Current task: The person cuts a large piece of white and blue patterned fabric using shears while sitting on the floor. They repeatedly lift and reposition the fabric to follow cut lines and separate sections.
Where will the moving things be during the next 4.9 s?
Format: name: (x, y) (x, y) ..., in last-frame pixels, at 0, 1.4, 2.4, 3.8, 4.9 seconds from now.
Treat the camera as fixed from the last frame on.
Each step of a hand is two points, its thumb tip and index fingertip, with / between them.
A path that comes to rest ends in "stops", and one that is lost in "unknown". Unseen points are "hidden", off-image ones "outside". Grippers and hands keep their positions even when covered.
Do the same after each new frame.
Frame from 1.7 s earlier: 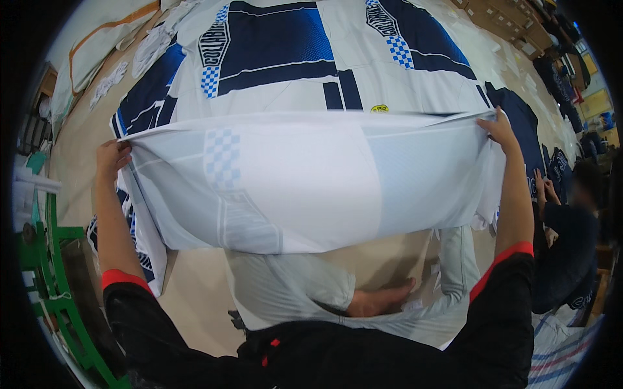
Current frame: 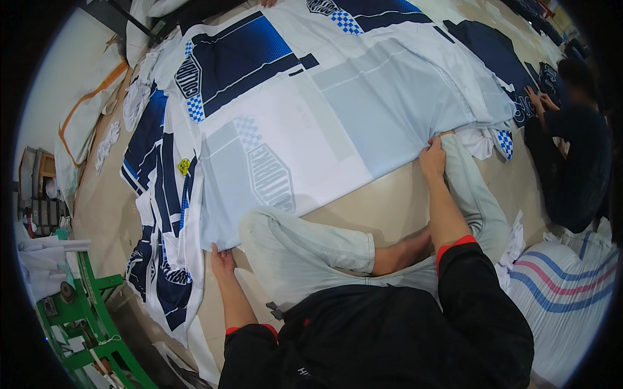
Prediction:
large white and blue patterned fabric: (297, 131) (296, 125) (283, 125) (283, 125) (313, 133)
white-handled shears: hidden hidden hidden (412, 215) (396, 203)
left hand: (213, 242)/(215, 238) (221, 239)/(221, 241) (191, 237)/(190, 244) (361, 192)/(354, 180) (360, 195)/(360, 182)
right hand: (426, 144)/(430, 142) (417, 153)/(423, 145) (440, 263)/(431, 255) (427, 208)/(417, 224) (396, 214)/(396, 203)

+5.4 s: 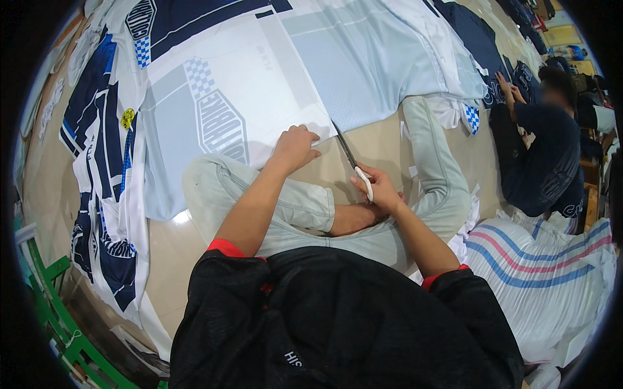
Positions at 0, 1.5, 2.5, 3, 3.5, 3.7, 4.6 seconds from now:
large white and blue patterned fabric: (268, 83) (257, 84) (254, 78) stops
white-handled shears: (354, 165) (344, 134) (330, 103) (323, 87) (315, 73) (314, 74) (302, 46)
left hand: (316, 155)/(316, 140) (320, 155)/(318, 141) (324, 159)/(321, 145) stops
right hand: (351, 179)/(354, 164) (341, 145)/(344, 136) (325, 112)/(331, 107) (319, 95)/(322, 94) (311, 78)/(314, 81) (311, 77)/(314, 81) (297, 47)/(303, 58)

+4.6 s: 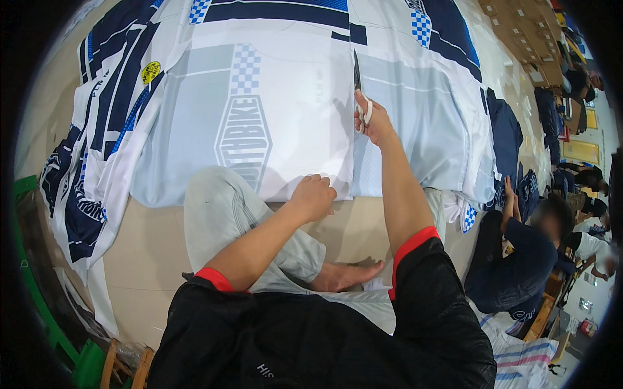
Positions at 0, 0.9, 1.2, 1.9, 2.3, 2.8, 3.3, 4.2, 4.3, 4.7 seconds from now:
large white and blue patterned fabric: (292, 97) (290, 96) (291, 96) (222, 70) (216, 71) (232, 63) (246, 46) (400, 168) (354, 202) (290, 253)
white-handled shears: (359, 90) (358, 83) (365, 90) (530, 179) (414, 197) (532, 186) (468, 175) (488, 308) (480, 324) (482, 324)
smaller white and pale blue fabric piece: hidden hidden hidden (472, 106) (485, 161) stops
left hand: (329, 214)/(330, 199) (329, 215)/(330, 200) (328, 215)/(330, 200) (309, 188)/(311, 181) (374, 192)/(373, 184) (243, 145)/(233, 113) (397, 210)/(427, 199) (83, 235)/(75, 224) (83, 271)/(78, 258) (44, 271)/(40, 269)
right hand: (356, 92)/(353, 101) (354, 83)/(351, 92) (351, 103)/(361, 102) (516, 180)/(528, 187) (394, 202)/(398, 198) (512, 166)/(523, 178) (438, 174)/(448, 174) (497, 302)/(504, 295) (489, 313)/(499, 305) (482, 309)/(484, 307)

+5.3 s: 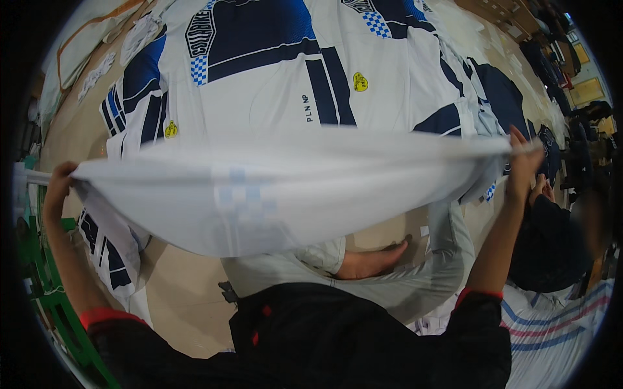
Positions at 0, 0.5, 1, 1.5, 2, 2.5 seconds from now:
large white and blue patterned fabric: (287, 146) (287, 102) (285, 100) (277, 94) stops
white-handled shears: (528, 146) (424, 28) (401, 150) (399, 142) (396, 152) (393, 148)
left hand: (71, 175)/(74, 170) (134, 112)/(122, 118) (196, 193)/(193, 174) (170, 217)/(172, 207) (180, 223)/(179, 210) (179, 219)/(184, 205)
right hand: (514, 135)/(524, 135) (401, 40)/(411, 37) (402, 159)/(408, 151) (402, 150)/(407, 142) (399, 161)/(403, 153) (399, 156)/(401, 151)

